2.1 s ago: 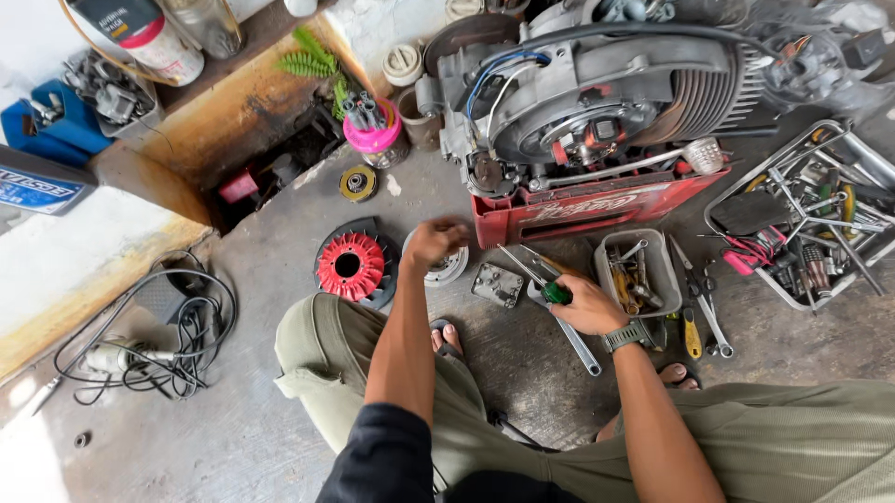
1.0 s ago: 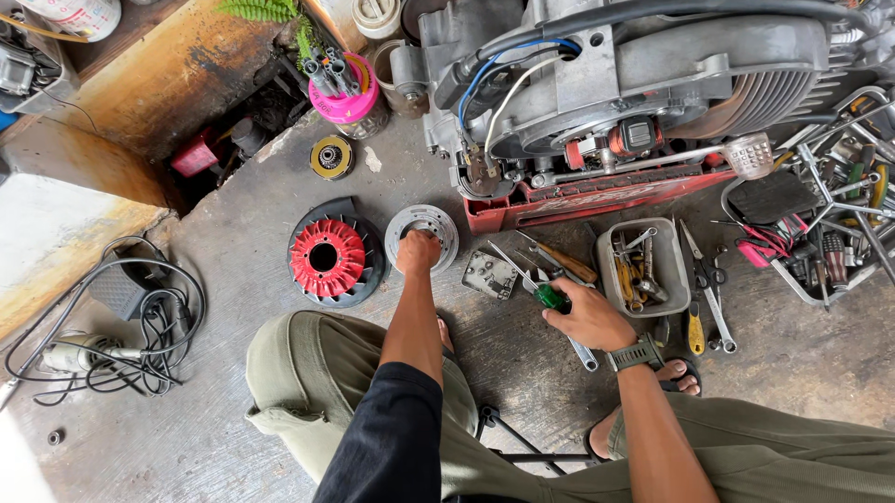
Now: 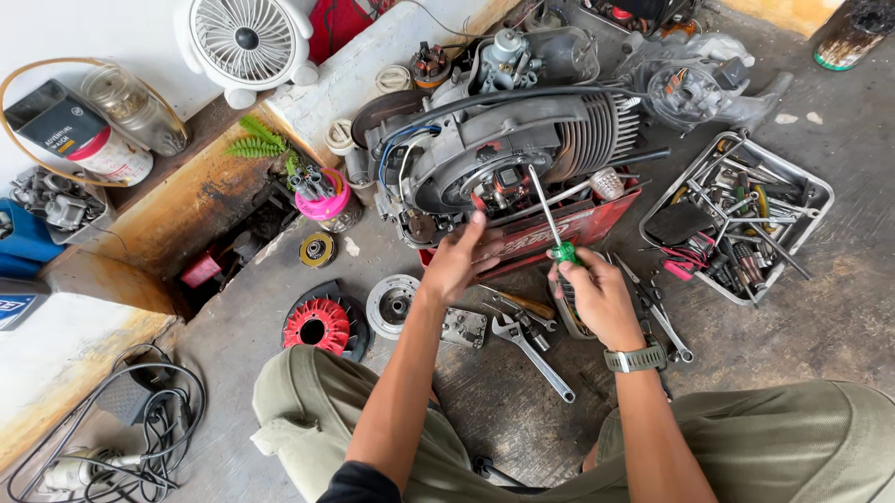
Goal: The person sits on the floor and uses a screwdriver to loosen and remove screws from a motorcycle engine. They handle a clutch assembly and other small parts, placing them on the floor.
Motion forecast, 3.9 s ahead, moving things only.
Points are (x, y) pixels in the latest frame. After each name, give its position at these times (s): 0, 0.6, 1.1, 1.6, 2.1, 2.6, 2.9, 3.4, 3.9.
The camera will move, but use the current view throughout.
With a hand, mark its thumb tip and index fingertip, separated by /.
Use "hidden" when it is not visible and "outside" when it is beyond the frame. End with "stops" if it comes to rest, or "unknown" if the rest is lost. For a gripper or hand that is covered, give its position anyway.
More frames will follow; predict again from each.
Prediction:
left hand: (480, 209)/(489, 225) (471, 172)/(487, 186) (476, 165)/(481, 192) (476, 165)/(482, 190) (478, 167)/(482, 192) (480, 163)/(485, 191) stops
right hand: (562, 265)/(547, 273) (564, 257)/(549, 271) (563, 254)/(546, 269) (568, 248)/(544, 260) (556, 247)/(559, 245) (556, 220)/(543, 236) (552, 221)/(540, 238) (549, 213)/(537, 230) (544, 212)/(538, 225)

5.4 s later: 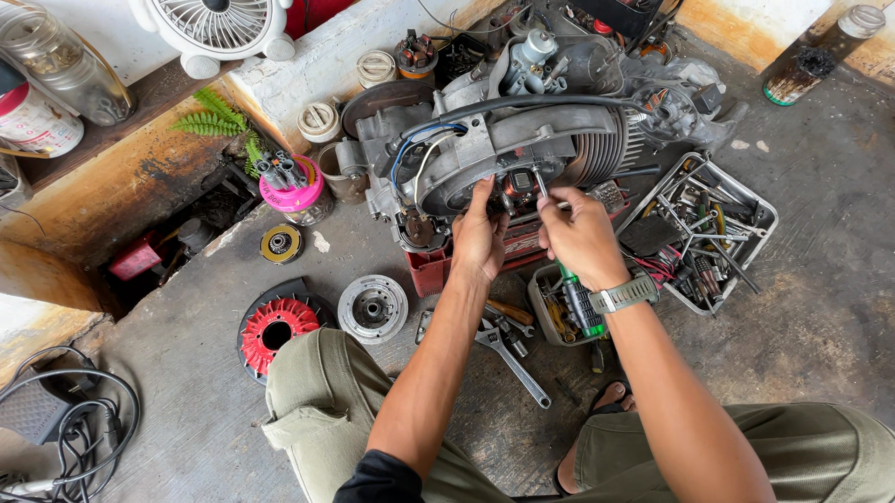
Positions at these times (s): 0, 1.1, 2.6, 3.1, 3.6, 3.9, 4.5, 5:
green-handled screwdriver: (565, 258) (572, 273) (604, 330) (599, 333) (567, 347) (511, 351) (488, 363) (485, 351)
stator plate with copper coils and wires: (513, 184) (513, 184) (511, 205) (510, 204) stops
small metal screw: hidden hidden (572, 222) (568, 227) (524, 257) (464, 285) hidden hidden
left hand: (493, 166)/(488, 191) (494, 165)/(492, 190) (511, 181)/(480, 203) (496, 184)/(478, 205) (466, 245)/(493, 249) (461, 282)/(466, 287) (373, 306)/(372, 311) (373, 304)/(371, 309)
right hand: (543, 204)/(539, 202) (552, 209)/(543, 176) (582, 261)/(576, 226) (577, 266)/(572, 232) (537, 290)/(526, 260) (486, 312)/(471, 286) (464, 337)/(455, 319) (471, 326)/(460, 313)

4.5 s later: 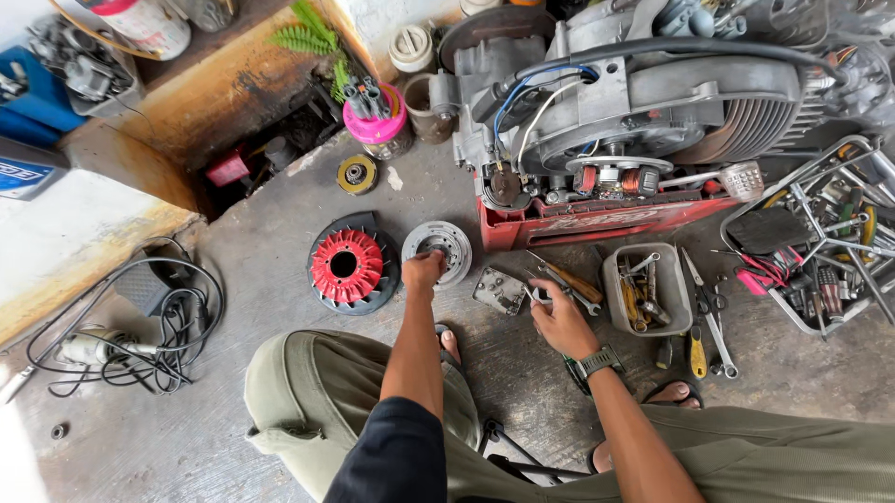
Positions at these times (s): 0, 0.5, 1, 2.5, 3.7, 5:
green-handled screwdriver: (562, 342) (562, 335) (564, 333) (562, 368) stops
stator plate with copper coils and wires: (617, 177) (617, 177) (617, 177) (618, 175) (611, 260) (609, 270)
left hand: (442, 253)/(440, 256) (442, 250)/(438, 255) (448, 248)/(443, 257) (585, 167)/(589, 148) (602, 219)/(598, 213) (593, 73)/(585, 79)
right hand: (536, 306)/(529, 285) (545, 296)/(535, 279) (547, 293)/(538, 282) (716, 150)/(672, 174) (651, 226)/(638, 241) (645, 234)/(642, 239)

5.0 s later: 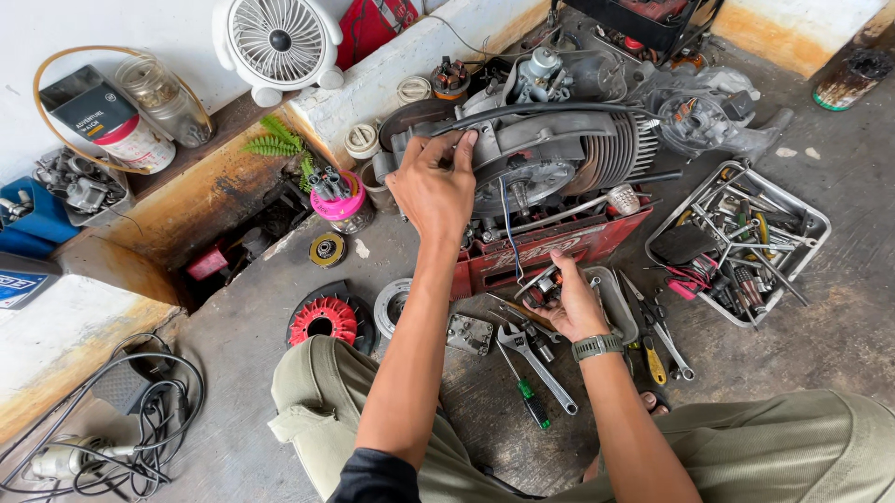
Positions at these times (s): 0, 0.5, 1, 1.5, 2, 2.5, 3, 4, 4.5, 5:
stator plate with copper coils and wires: (541, 288) (547, 297) (531, 313) (536, 311) (529, 309) (533, 311) (537, 319) (402, 310) (381, 291) (392, 307)
left hand: (466, 134)/(463, 138) (517, 241)/(499, 243) (507, 267)/(503, 267) (505, 212)/(488, 189) (494, 221)/(488, 186) (490, 188)/(490, 194) (499, 206)/(514, 223) (382, 300)/(361, 271) (335, 251)/(336, 251) (359, 287)/(356, 293)
right hand: (553, 249)/(559, 257) (549, 261)/(559, 266) (533, 274)/(529, 287) (540, 273)/(534, 283) (538, 272)/(530, 279) (535, 276)/(533, 277) (531, 282)/(538, 284) (394, 262)/(396, 278) (352, 303)/(382, 274) (379, 324)/(389, 280)

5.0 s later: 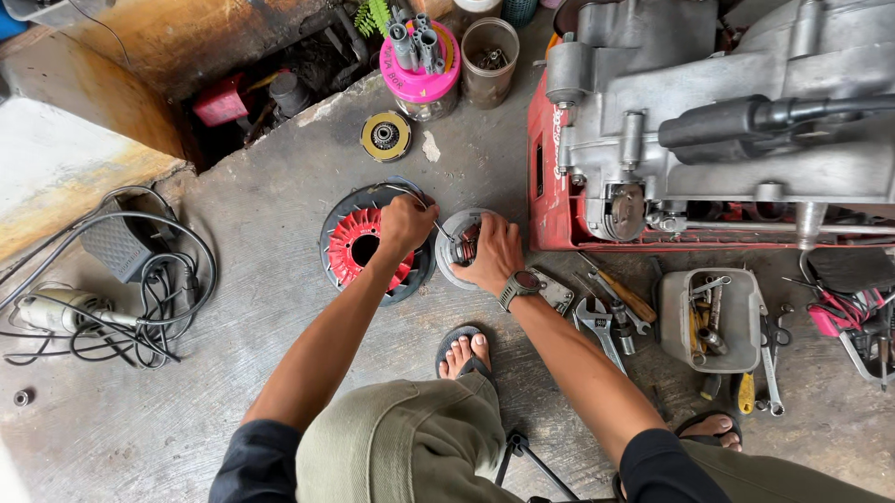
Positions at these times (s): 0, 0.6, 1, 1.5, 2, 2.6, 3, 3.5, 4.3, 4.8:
green-handled screwdriver: (601, 385) (601, 385) (601, 385) (601, 385) (601, 385) (601, 385) (602, 390) (695, 433) outside outside
stator plate with copper coils and wires: (468, 243) (478, 248) (489, 253) stops
left hand: (435, 208)/(428, 213) (442, 209)/(427, 214) (454, 220)/(438, 211) (736, 222)/(709, 170) (630, 216)/(644, 199) (601, 215)/(615, 212) (574, 219)/(602, 237) (736, 300)/(722, 298) (737, 316)/(716, 317) (776, 401)/(743, 360)
right hand: (454, 268)/(480, 214) (460, 280)/(495, 222) (529, 336)/(530, 308) (748, 449)/(737, 402) outside (707, 351)/(700, 337) (581, 386)/(603, 357) (681, 439)/(684, 400) outside outside

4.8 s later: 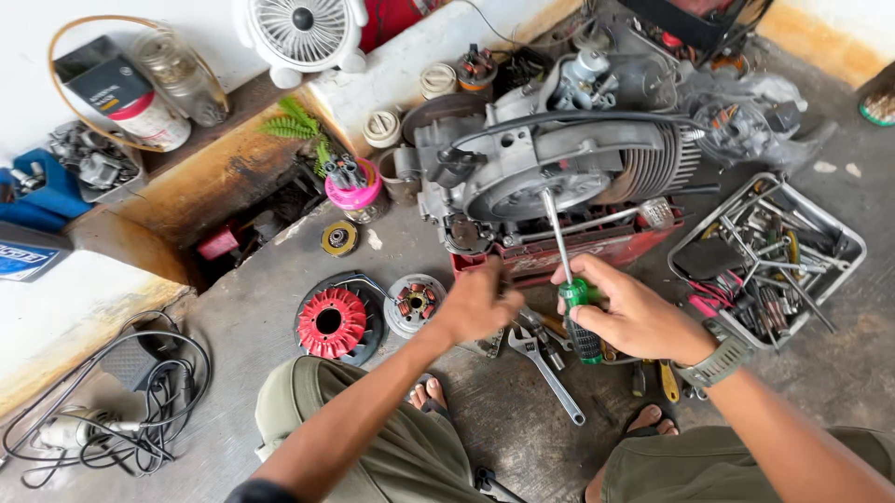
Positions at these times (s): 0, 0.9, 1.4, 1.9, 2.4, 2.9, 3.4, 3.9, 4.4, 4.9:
green-handled screwdriver: (571, 281) (495, 280) (488, 267) (486, 269) (478, 275) (489, 273) (491, 275) stops
left hand: (521, 304)/(512, 292) (426, 139)/(431, 139) (450, 141)/(466, 134) (435, 147)/(455, 148) (448, 148)/(463, 144) (453, 146)/(465, 154) (457, 142)/(449, 160) (460, 147)/(468, 153) stops
right hand: (579, 313)/(559, 285) (491, 300)/(481, 261) (485, 283)/(473, 248) (484, 283)/(470, 250) (476, 291)/(462, 257) (487, 289)/(473, 258) (489, 291)/(475, 261) stops

